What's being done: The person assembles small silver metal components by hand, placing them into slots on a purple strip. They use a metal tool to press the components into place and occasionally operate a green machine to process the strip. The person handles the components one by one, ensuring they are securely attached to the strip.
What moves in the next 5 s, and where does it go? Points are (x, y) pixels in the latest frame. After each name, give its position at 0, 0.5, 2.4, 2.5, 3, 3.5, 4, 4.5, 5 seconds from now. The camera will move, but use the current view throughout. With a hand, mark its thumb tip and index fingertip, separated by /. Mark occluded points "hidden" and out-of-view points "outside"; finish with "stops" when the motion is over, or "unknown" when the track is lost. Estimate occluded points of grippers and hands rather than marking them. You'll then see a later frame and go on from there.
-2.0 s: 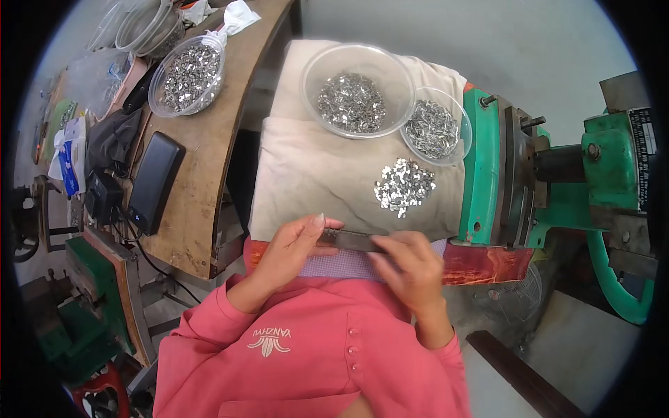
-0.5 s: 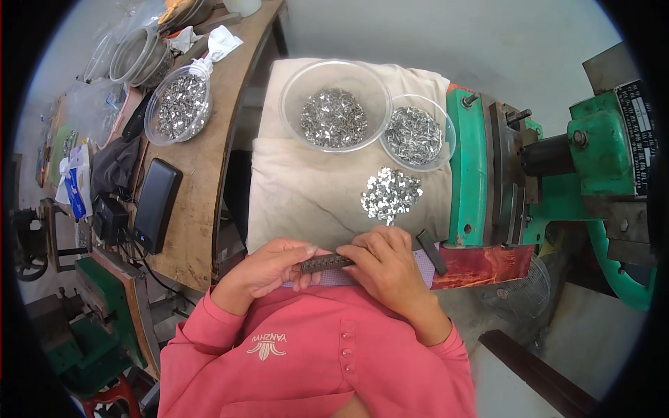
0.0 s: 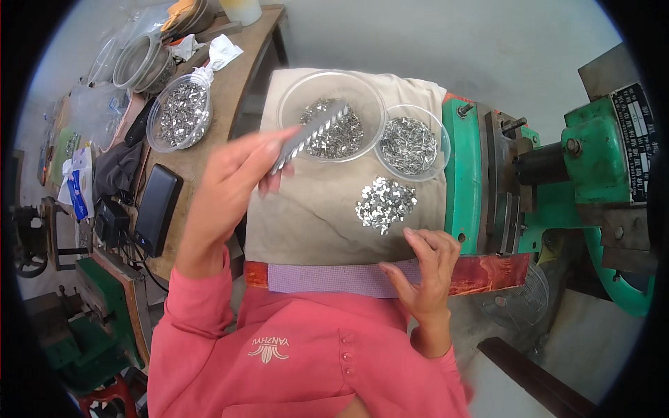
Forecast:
dark slotted metal jig bar: (308, 135) (332, 207) (361, 268) (361, 268) (361, 268) (361, 268) (361, 268) (359, 272) (355, 269)
left hand: (273, 143)/(295, 136) (304, 204)/(323, 207) (355, 231)/(356, 221) (352, 234)/(352, 224) (318, 247)/(318, 236) (339, 247)/(336, 240) (344, 248)/(344, 242) (337, 248)/(334, 239) (324, 275)/(322, 266)
right hand: (383, 264)/(404, 232) (389, 274)/(415, 247) (384, 241)/(379, 221) (386, 244)/(382, 224) (369, 243)/(366, 233) (367, 252)/(366, 247) (381, 268)/(381, 263) (356, 282)/(354, 272) (370, 242)/(367, 230)

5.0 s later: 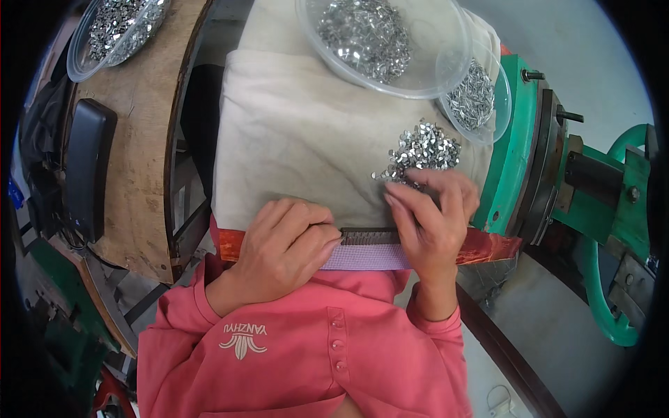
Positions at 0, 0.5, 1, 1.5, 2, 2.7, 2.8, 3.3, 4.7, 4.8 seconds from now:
left hand: (327, 242)/(329, 234) (332, 246)/(337, 238) (331, 247)/(335, 239) (335, 250)/(337, 238) (339, 251)/(346, 240) (336, 254)/(340, 232) (336, 252)/(340, 230) (337, 251)/(340, 229) (329, 253)/(332, 235) (325, 252)/(329, 236)
right hand: (389, 201)/(392, 189) (381, 215)/(385, 209) (380, 205)/(384, 192) (384, 224)/(394, 219) (391, 214)/(396, 204) (385, 224)/(394, 219) (375, 238)/(383, 233) (390, 193)/(395, 186) (379, 200)/(379, 194) (380, 201)/(378, 195)

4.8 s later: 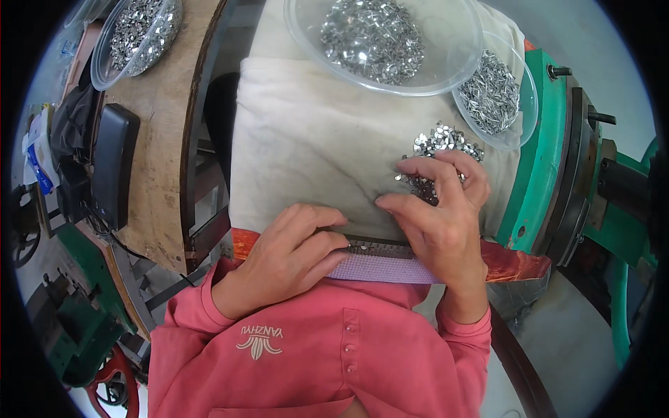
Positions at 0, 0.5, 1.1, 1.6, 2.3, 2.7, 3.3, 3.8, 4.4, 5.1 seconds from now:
dark slotted metal jig bar: (375, 249) (369, 247) (374, 248) (378, 249) (379, 250) (382, 249) (389, 251) (388, 250) (384, 255) (370, 254)
left hand: (339, 259)/(341, 242) (333, 253)/(329, 243) (339, 259)/(337, 241) (351, 258)/(352, 246) (356, 259)/(355, 247) (360, 257)/(361, 244) (370, 261)/(374, 248) (372, 261)/(379, 242) (363, 264)/(370, 250) (357, 223)/(363, 214)
right hand: (397, 210)/(394, 203) (389, 256)/(396, 254) (401, 187)/(403, 181) (397, 194)/(399, 187) (401, 238)/(408, 229) (413, 201)/(416, 194) (409, 221)/(416, 220) (408, 246)/(412, 240) (408, 221)/(411, 216) (395, 263)/(396, 261)

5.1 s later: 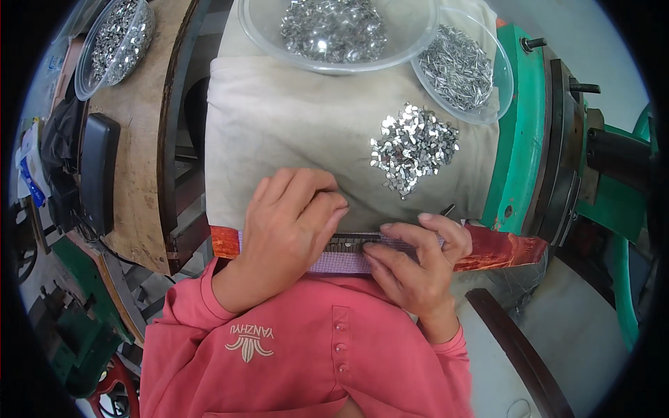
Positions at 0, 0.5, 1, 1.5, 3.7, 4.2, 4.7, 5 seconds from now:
dark slotted metal jig bar: (347, 245) (341, 244) (341, 244) (342, 244) (386, 241) (380, 235) (337, 241) (334, 239)
left hand: (332, 213)/(336, 204) (311, 212)/(327, 201) (325, 214)/(333, 205) (316, 229)/(315, 222) (366, 254)/(364, 237) (364, 251)/(364, 227) (314, 252)/(307, 228) (302, 248)/(298, 228)
right hand: (376, 254)/(376, 251) (388, 189)/(391, 186) (390, 246)/(397, 243) (376, 257)/(376, 257) (390, 245)/(395, 240) (392, 234)/(394, 234) (396, 251)/(397, 247) (385, 254)/(387, 249)

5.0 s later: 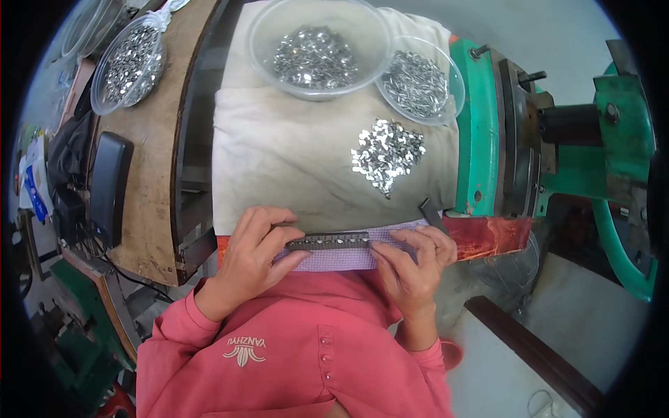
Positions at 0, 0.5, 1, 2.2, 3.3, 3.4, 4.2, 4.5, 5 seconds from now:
dark slotted metal jig bar: (328, 241) (331, 239) (326, 240) (347, 240) (335, 238) (334, 238) (324, 238) (332, 242) (331, 242)
left hand: (300, 255)/(295, 234) (302, 248)/(300, 231) (309, 250)/(305, 231) (336, 258)/(335, 241) (312, 257)/(308, 238) (309, 256)/(305, 237) (299, 249)/(293, 236) (297, 254)/(291, 233) (293, 255)/(294, 233)
right hand: (375, 254)/(376, 247) (372, 249)/(374, 243) (351, 248)/(353, 245) (378, 259)/(379, 248) (365, 259)/(361, 252) (362, 259)/(356, 253) (333, 251)/(327, 247) (359, 260)/(369, 239) (368, 256)/(371, 237)

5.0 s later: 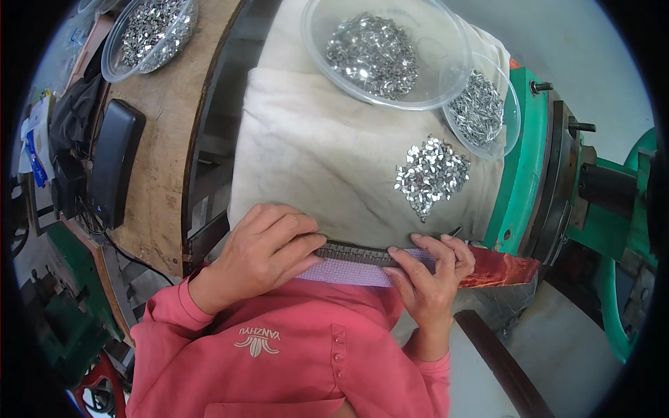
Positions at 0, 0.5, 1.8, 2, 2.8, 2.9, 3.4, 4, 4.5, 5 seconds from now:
dark slotted metal jig bar: (354, 254) (362, 263) (362, 239) (363, 239) (366, 243) stops
pinch of small silver metal pins: hidden hidden hidden hidden hidden hidden (466, 102) (501, 101) stops
left hand: (310, 260)/(317, 239) (311, 264)/(322, 250) (317, 250)/(320, 230) (318, 248)/(321, 229) (312, 254)/(316, 233) (301, 257)/(304, 236) (385, 168)/(410, 147) (498, 96)/(499, 86) (498, 95)/(494, 88) (492, 95)/(494, 87)
right hand: (385, 270)/(393, 253) (388, 275)/(398, 261) (467, 201)/(479, 187) (474, 156)/(482, 147) (447, 99)/(450, 97) (447, 99)/(449, 97) (466, 100)/(463, 100) (512, 98)/(498, 90) (514, 100)/(498, 89) (512, 94)/(499, 94)

